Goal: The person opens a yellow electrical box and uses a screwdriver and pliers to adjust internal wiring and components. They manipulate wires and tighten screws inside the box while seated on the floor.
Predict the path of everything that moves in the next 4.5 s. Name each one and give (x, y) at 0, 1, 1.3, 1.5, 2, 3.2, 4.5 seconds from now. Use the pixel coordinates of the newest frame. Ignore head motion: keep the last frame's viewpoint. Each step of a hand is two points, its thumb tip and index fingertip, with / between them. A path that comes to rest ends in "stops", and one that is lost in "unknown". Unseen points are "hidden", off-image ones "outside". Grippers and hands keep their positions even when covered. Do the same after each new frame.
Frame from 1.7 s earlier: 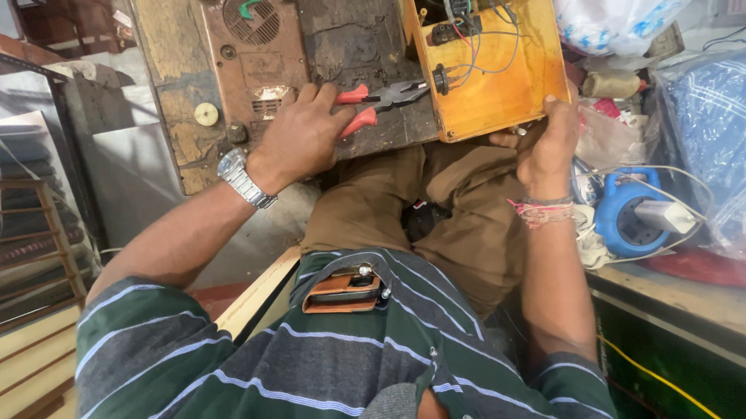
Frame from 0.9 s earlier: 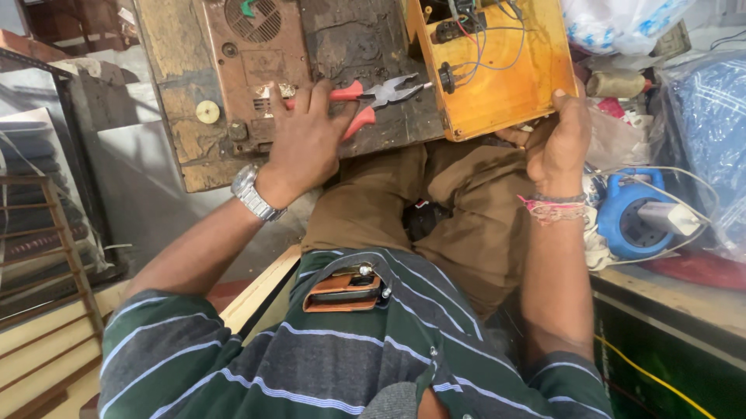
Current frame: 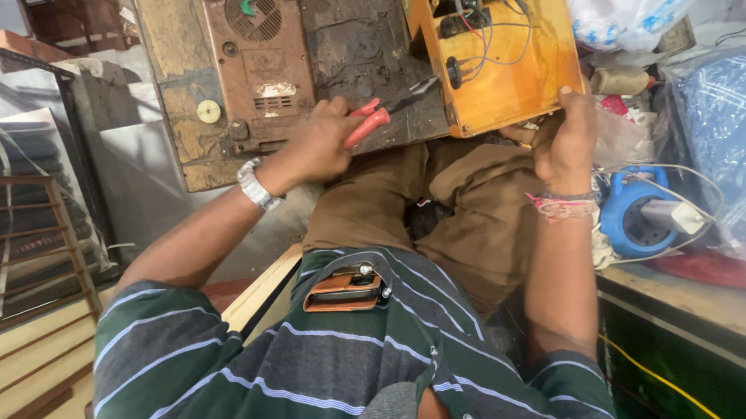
red-handled pliers: (380, 112) (374, 99) (372, 98) (373, 98) (373, 116) (352, 128) (371, 108)
yellow electrical box: (499, 47) (498, 50) (495, 50) (497, 50) (492, 54) stops
left hand: (345, 151)/(378, 117) (363, 120)/(362, 93) (363, 116)/(362, 93) (355, 121)/(362, 97) (335, 154)/(373, 123) (327, 168)/(347, 132) (365, 155)/(371, 125)
right hand: (567, 91)/(560, 62) (567, 89)/(558, 61) (564, 91)/(558, 63) (564, 90)/(559, 60) (536, 66)/(567, 70) (509, 73)/(554, 36) (576, 57)/(585, 43)

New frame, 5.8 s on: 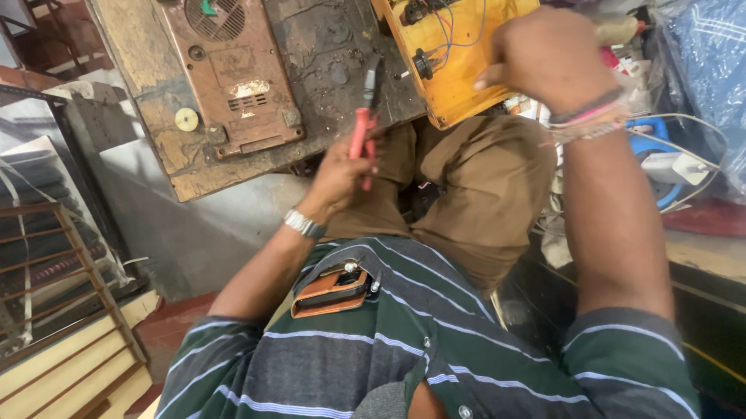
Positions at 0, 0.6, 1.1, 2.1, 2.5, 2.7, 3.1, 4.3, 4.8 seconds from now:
red-handled pliers: (366, 118) (387, 111) (382, 114) (325, 117) (320, 107) (318, 105) (319, 104) (328, 112) (281, 147)
yellow electrical box: (460, 35) (460, 36) (453, 39) (472, 27) (468, 24) (467, 23) (465, 23) (453, 16) (444, 22)
left hand: (372, 167)/(374, 122) (396, 161)/(413, 111) (393, 163)/(407, 113) (321, 140)/(329, 107) (326, 120)/(330, 93) (327, 123)/(329, 94) (323, 121)/(328, 88) (335, 137)/(337, 109) (389, 97)/(380, 66)
right hand: (478, 89)/(510, 63) (458, 98)/(497, 70) (484, 38)/(509, 35) (537, 31)/(540, 18) (533, 30)/(536, 16) (534, 29)/(539, 23) (534, 29)/(535, 18) (547, 8)/(527, 3) (554, 52)/(513, 30)

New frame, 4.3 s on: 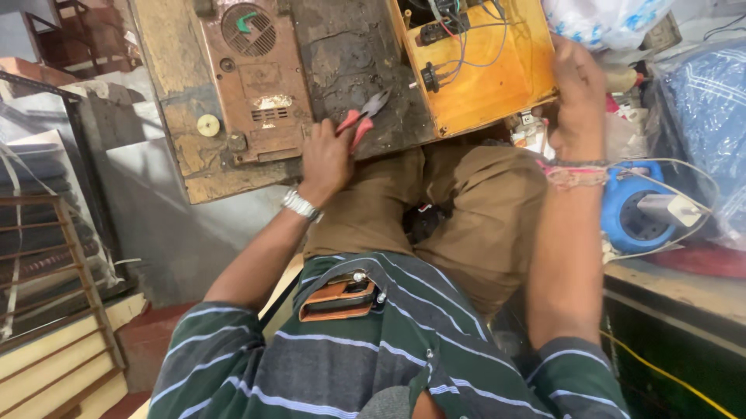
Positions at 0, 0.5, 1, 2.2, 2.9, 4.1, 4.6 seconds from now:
red-handled pliers: (357, 121) (341, 142) (341, 142) (341, 142) (341, 142) (341, 142) hidden
yellow electrical box: (474, 47) (466, 52) (458, 58) (449, 57) (432, 58) stops
left hand: (348, 148)/(354, 122) (409, 114)/(403, 85) (398, 96)/(393, 107) (387, 107)/(386, 103) (363, 88)/(375, 93) (363, 85)/(365, 96) (364, 96)/(368, 108)
right hand: (562, 48)/(542, 42) (565, 89)/(528, 65) (539, 103)/(523, 66) (520, 113)/(506, 85) (475, 142)/(472, 101) stops

